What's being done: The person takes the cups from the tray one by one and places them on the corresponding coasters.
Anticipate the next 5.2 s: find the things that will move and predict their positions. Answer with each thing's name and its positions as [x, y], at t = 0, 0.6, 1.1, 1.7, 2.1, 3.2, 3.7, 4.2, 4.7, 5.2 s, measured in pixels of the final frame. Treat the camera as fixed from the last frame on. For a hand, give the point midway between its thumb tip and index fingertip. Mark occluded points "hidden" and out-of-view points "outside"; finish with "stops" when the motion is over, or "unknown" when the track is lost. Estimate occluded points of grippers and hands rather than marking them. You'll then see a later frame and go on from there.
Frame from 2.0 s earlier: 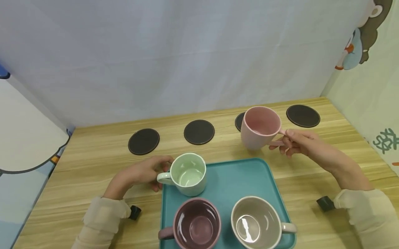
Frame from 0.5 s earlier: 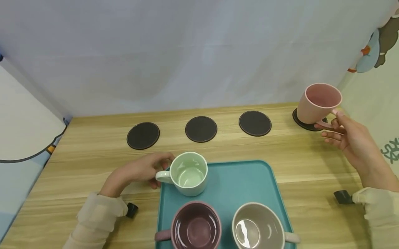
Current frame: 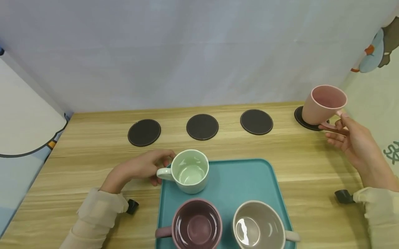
right hand: [329, 123] [328, 121] [326, 117] [331, 119] [331, 119] [331, 118] [327, 120] [322, 129] [304, 138] [288, 165]

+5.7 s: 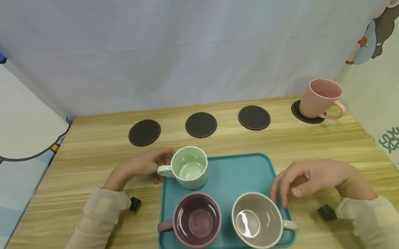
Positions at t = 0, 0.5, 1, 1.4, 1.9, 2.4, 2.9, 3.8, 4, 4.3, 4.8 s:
beige mug: [257, 220] [257, 220] [257, 220] [257, 220] [258, 219] [255, 217] [248, 215] [258, 173] [257, 175] [253, 161] [253, 131]
right hand: [281, 195] [285, 206] [282, 211] [278, 220] [277, 228] [280, 223] [279, 210] [281, 169] [279, 166] [276, 160] [275, 145]

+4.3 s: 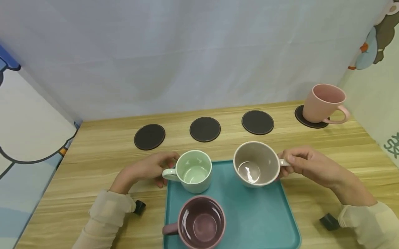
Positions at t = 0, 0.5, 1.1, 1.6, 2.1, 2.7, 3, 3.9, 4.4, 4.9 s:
beige mug: [257, 165] [256, 134] [263, 109] [264, 105] [263, 108] stops
right hand: [280, 163] [279, 149] [272, 128] [266, 120] [265, 122] [262, 124] [261, 125] [261, 120] [268, 121] [260, 140]

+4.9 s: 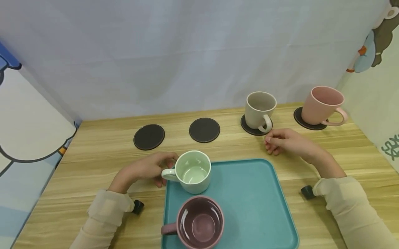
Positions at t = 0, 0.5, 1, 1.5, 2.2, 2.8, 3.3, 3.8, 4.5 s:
light green mug: [193, 172] [193, 172] [193, 172] [193, 172] [193, 172] [195, 170] [196, 164] [195, 134] [196, 115]
left hand: [175, 167] [175, 165] [169, 163] [167, 172] [169, 175] [167, 173] [168, 170] [178, 149] [189, 132]
right hand: [259, 141] [252, 154] stops

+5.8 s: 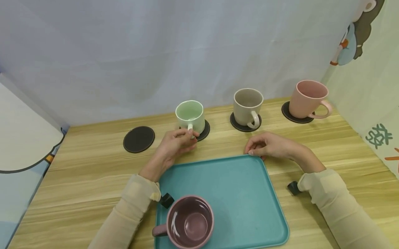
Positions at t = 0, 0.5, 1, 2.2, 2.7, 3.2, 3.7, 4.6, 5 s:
left hand: [194, 132] [195, 132] [185, 131] [193, 136] [192, 137] [191, 138] [193, 136] stops

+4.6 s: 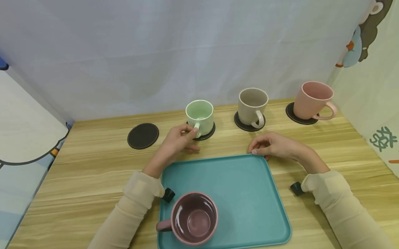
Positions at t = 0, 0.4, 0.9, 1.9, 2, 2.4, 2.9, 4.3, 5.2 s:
left hand: [196, 132] [197, 132] [198, 132] [197, 130] [197, 130] [198, 130] [194, 133] [172, 199] [165, 222]

